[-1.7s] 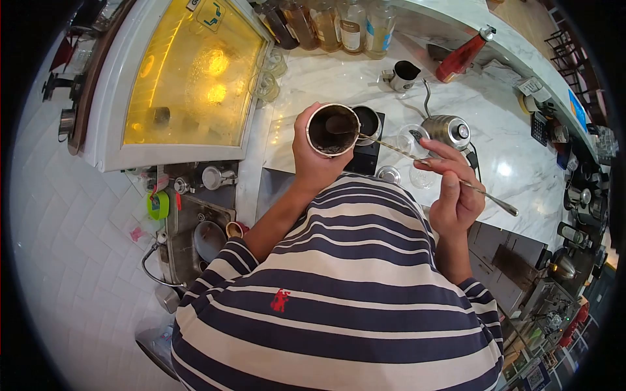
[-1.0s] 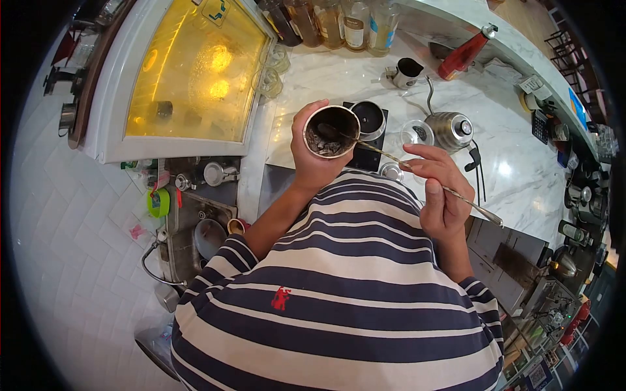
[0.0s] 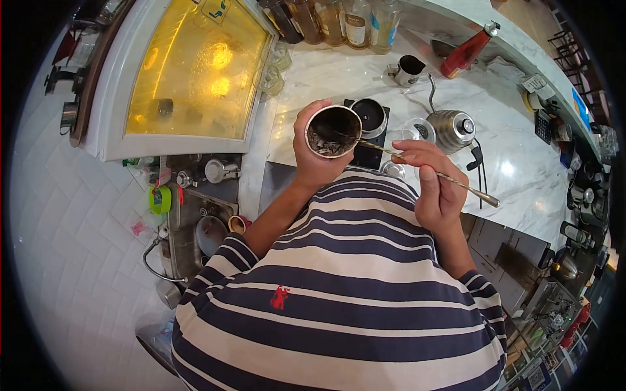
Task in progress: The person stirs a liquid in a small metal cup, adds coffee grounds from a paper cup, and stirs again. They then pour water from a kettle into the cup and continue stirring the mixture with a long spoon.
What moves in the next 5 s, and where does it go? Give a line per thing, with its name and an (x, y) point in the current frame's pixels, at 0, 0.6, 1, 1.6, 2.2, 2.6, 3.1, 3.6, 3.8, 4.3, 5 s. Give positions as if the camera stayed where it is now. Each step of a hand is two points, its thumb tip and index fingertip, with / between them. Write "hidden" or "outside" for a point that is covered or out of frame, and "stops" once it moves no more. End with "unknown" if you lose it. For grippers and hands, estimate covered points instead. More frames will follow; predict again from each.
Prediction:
paper cup with dark coffee grounds: (331, 130) (333, 129) (330, 129) (331, 132) (331, 131) (330, 126) (309, 114) (311, 114) (313, 112) (320, 111) (321, 111)
long metal bar spoon: (411, 160) (417, 146) (414, 153) (411, 158) (417, 158) (414, 134) (434, 124) (422, 124) (419, 125) (419, 124) (412, 127)
right hand: (419, 162)/(406, 158) (447, 153)/(426, 146) (426, 154)/(409, 150) (417, 160)/(404, 156) (436, 159)/(415, 156) (471, 138)/(448, 135) (467, 132)/(451, 127) (437, 131)/(423, 129) (431, 128)/(419, 126) (426, 130)/(419, 127) (414, 133)/(410, 128)

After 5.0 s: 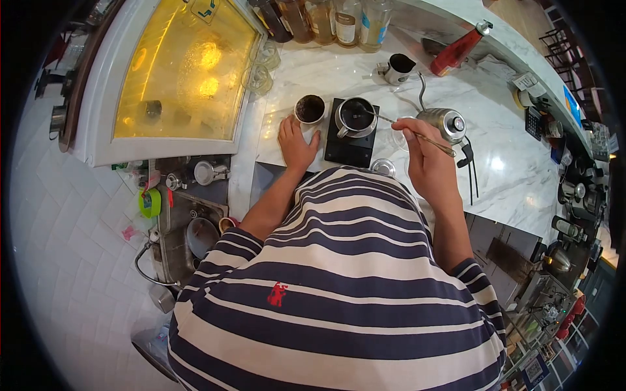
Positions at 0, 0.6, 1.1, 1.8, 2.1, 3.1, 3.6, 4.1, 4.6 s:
long metal bar spoon: (403, 126) (401, 132) (397, 137) (411, 133) (407, 133) (407, 126) (403, 131) (408, 137) (434, 137)
right hand: (406, 133)/(401, 127) (408, 140)/(404, 134) (400, 144)/(394, 138) (419, 140)/(412, 136) (412, 139)/(403, 137) (415, 133)/(409, 127) (407, 137)/(401, 132) (416, 145)/(407, 141) (466, 153)/(452, 144)

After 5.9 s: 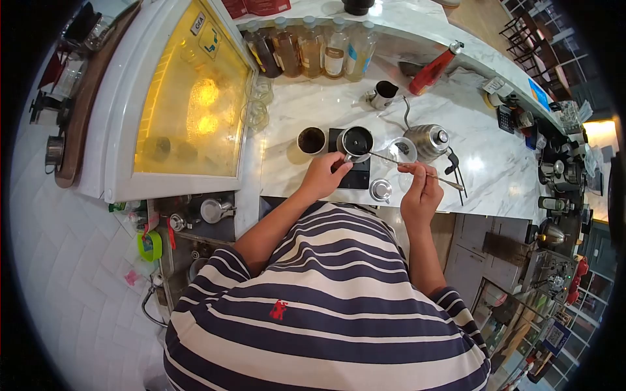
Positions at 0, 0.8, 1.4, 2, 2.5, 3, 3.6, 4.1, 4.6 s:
long metal bar spoon: (411, 169) (401, 177) (404, 178) (398, 180) (399, 178) (404, 177) (405, 175) (419, 149) (426, 119)
right hand: (422, 165)/(411, 164) (415, 187)/(405, 180) (429, 194)/(417, 186) (427, 200)/(415, 191) (430, 196)/(419, 187) (436, 198)/(424, 190) (435, 193)/(424, 184) (447, 173)/(435, 163) (444, 132)/(436, 124)

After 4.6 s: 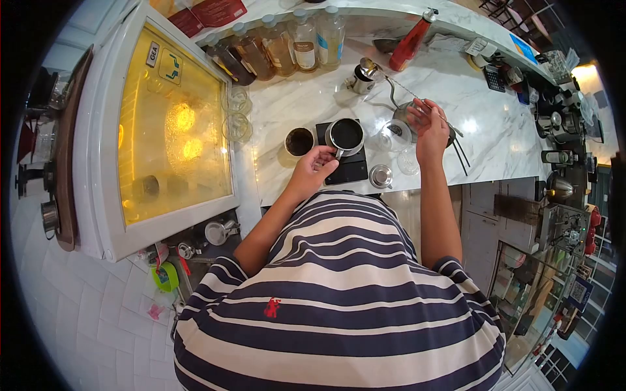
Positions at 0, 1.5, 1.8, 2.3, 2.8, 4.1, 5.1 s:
long metal bar spoon: (414, 97) (409, 97) (411, 101) (428, 118) (398, 162) (379, 174) (378, 177)
right hand: (435, 107)/(424, 100) (427, 105)/(416, 98) (429, 109)/(418, 102) (451, 136)/(439, 124) (410, 173)/(399, 163) (390, 188)/(380, 179) (388, 191)/(378, 184)

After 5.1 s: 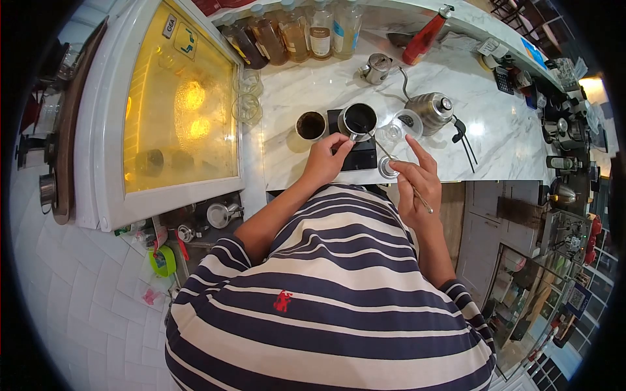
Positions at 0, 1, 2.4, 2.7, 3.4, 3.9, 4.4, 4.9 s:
right hand: (403, 174)/(393, 166) (406, 171)/(397, 165) (405, 161)/(397, 150) (403, 165)/(396, 155) (406, 169)/(396, 159) (407, 170)/(398, 162) (405, 167)/(397, 158) (407, 167)/(399, 157)

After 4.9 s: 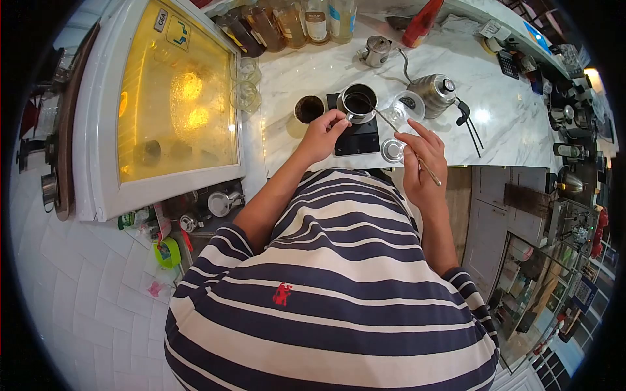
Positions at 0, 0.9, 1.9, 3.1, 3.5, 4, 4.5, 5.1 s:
long metal bar spoon: (400, 134) (402, 141) (405, 152) (401, 154) stops
left hand: (346, 122)/(347, 123) (346, 124)/(348, 126) (346, 132)/(347, 133) stops
right hand: (407, 147)/(398, 137) (410, 154)/(399, 144) (413, 168)/(402, 157) stops

